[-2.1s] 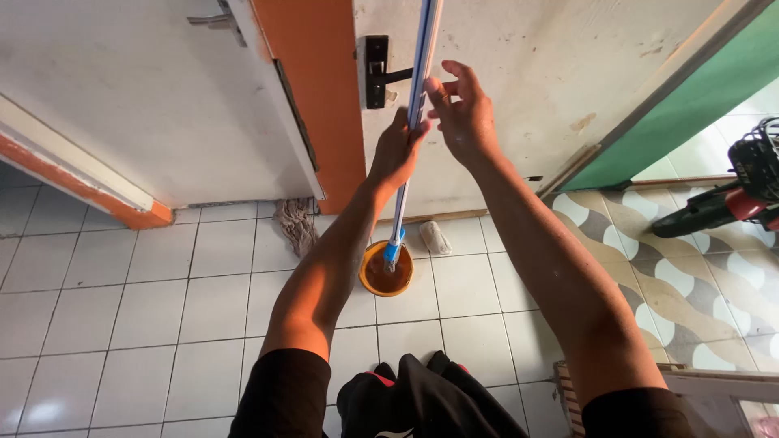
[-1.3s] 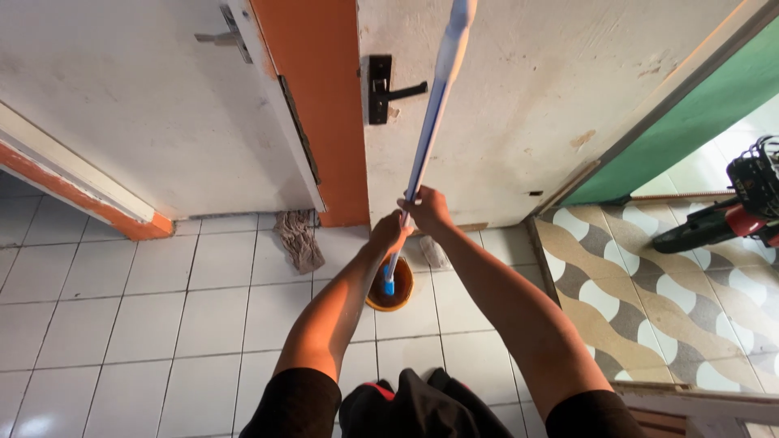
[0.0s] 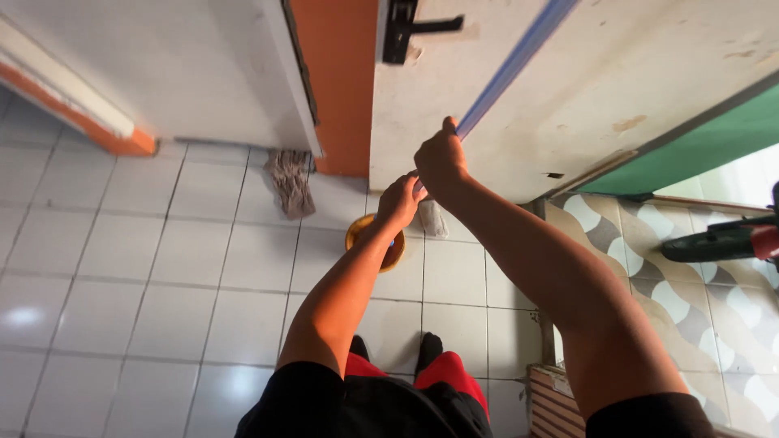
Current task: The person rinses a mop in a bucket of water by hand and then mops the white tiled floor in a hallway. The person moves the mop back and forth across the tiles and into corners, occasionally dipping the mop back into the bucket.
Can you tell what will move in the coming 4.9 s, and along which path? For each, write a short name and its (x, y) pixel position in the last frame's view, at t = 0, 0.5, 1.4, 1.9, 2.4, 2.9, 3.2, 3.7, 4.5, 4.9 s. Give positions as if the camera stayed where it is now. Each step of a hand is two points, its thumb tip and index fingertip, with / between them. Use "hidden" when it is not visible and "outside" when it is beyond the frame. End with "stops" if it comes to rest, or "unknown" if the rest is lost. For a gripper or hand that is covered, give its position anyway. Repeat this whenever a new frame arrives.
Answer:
string mop with blue and white handle: (421, 183) (408, 211) (412, 241) (388, 234) (402, 250) (394, 237) (403, 242) (398, 237) (399, 220) (398, 219)
left hand: (424, 188)/(421, 171) (375, 236)/(368, 230) (348, 218)/(364, 222) (345, 218)/(368, 218) (350, 223)/(368, 221) (323, 236)/(350, 244) (331, 213)/(345, 210) (343, 203)/(342, 207) (325, 208)/(346, 210) (332, 202)/(340, 197)
right hand: (436, 174)/(442, 169) (426, 199)/(431, 197) (375, 211)/(375, 224) (347, 201)/(343, 216) (368, 204)/(353, 215) (348, 198)/(339, 207) (348, 196)/(341, 206) (347, 219)/(350, 206) (348, 202)/(350, 206) (348, 202)/(348, 190)

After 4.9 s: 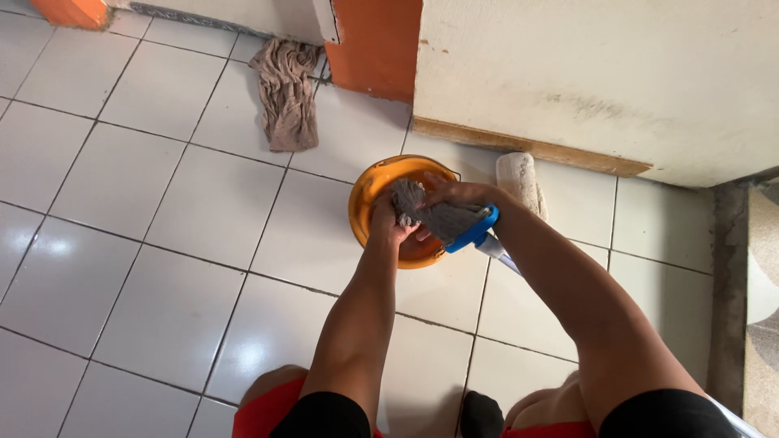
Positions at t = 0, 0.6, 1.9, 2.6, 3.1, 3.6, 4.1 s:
string mop with blue and white handle: (503, 257) (445, 264) (682, 343) (518, 139) hidden hidden hidden
left hand: (391, 187)/(406, 182) (406, 202)/(408, 204) (434, 183)/(416, 187) unknown
right hand: (419, 204)/(426, 176) (406, 240)/(419, 196) (595, 259)/(565, 258) (173, 338)/(144, 322) unknown

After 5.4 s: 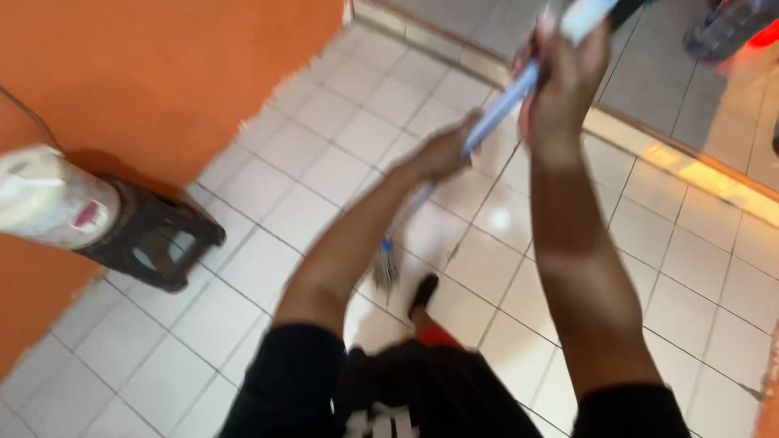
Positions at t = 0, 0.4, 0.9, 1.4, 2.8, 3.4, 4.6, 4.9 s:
string mop with blue and white handle: (469, 144) (413, 25) (391, 34) outside outside outside outside outside
left hand: (470, 161)/(490, 124) (418, 54)/(408, 18) (417, 43)/(415, 28) (378, 29)/(375, 11) outside outside outside outside
right hand: (554, 18)/(567, 4) outside outside/(422, 0) outside outside outside outside outside

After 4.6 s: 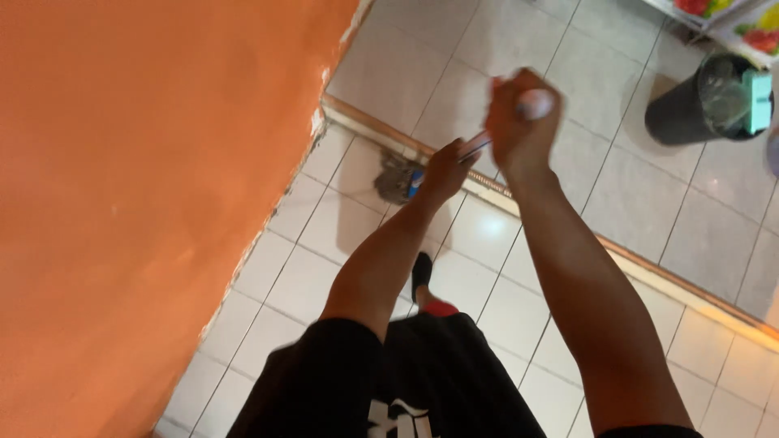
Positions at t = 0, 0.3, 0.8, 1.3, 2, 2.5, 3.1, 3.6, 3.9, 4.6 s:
string mop with blue and white handle: (465, 150) (417, 150) (320, 239) (421, 193) (322, 239) (378, 203) (327, 210) (294, 217) (296, 203) (439, 247)
left hand: (479, 152)/(470, 149) (422, 151)/(420, 149) (357, 203)/(348, 201) (425, 174)/(415, 167) (336, 220)/(319, 216) (403, 171)/(389, 166) (344, 194)/(331, 195) (308, 185)/(305, 192) (305, 178)/(299, 178) (453, 207)/(445, 203)
right hand: (504, 79)/(509, 106) (465, 112)/(470, 131) (400, 155)/(399, 171) (495, 151)/(506, 173) (365, 189)/(370, 197) (380, 184)/(396, 198) (364, 182)/(367, 194) (211, 139)/(239, 155) (271, 172)/(298, 192) (368, 151)/(386, 163)

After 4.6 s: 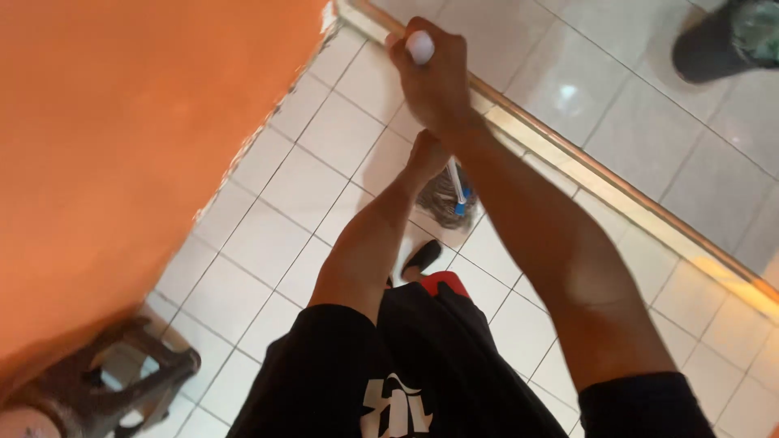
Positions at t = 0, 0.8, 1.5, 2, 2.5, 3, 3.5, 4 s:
string mop with blue and white handle: (450, 164) (477, 135) (511, 133) (523, 119) (568, 177) (423, 144) (525, 178) (536, 208)
left hand: (465, 135)/(457, 134) (477, 145)/(469, 133) (503, 136)/(492, 138) (511, 129)/(521, 123) (567, 182)/(575, 183) (421, 147)/(415, 146) (526, 187)/(522, 183) (536, 215)/(519, 212)
right hand: (389, 38)/(406, 54) (530, 78)/(542, 101) (578, 107)/(576, 117) (583, 75)/(584, 96) (570, 123)/(581, 142) (487, 121)/(484, 136) (594, 137)/(584, 154) (596, 154)/(601, 170)

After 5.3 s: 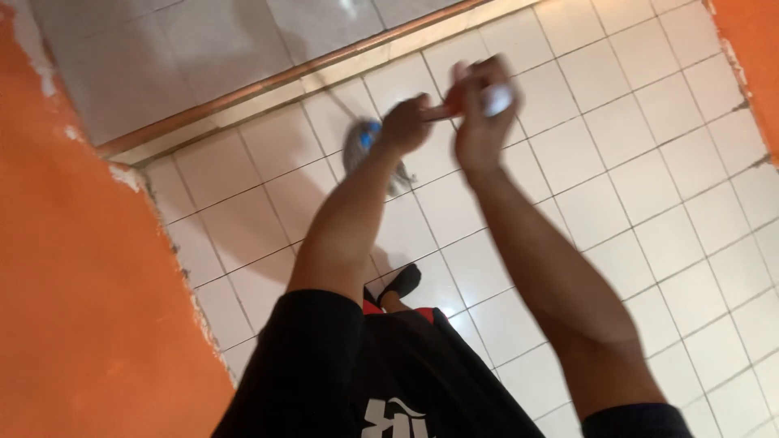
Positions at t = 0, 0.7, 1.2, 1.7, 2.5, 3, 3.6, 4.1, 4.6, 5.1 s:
string mop with blue and white handle: (425, 116) (462, 70) (433, 10) (497, 70) (568, 60) (552, 26) (609, 39) outside (659, 5) outside
left hand: (433, 113)/(423, 112) (470, 85)/(455, 92) (442, 40)/(432, 37) (516, 74)/(520, 59) (567, 57)/(561, 52) (532, 64)/(533, 29) (590, 70)/(583, 62) (587, 12)/outside (634, 42)/(622, 34) (574, 5)/outside
right hand: (464, 72)/(468, 92) outside outside outside outside outside/(615, 1) outside outside outside outside

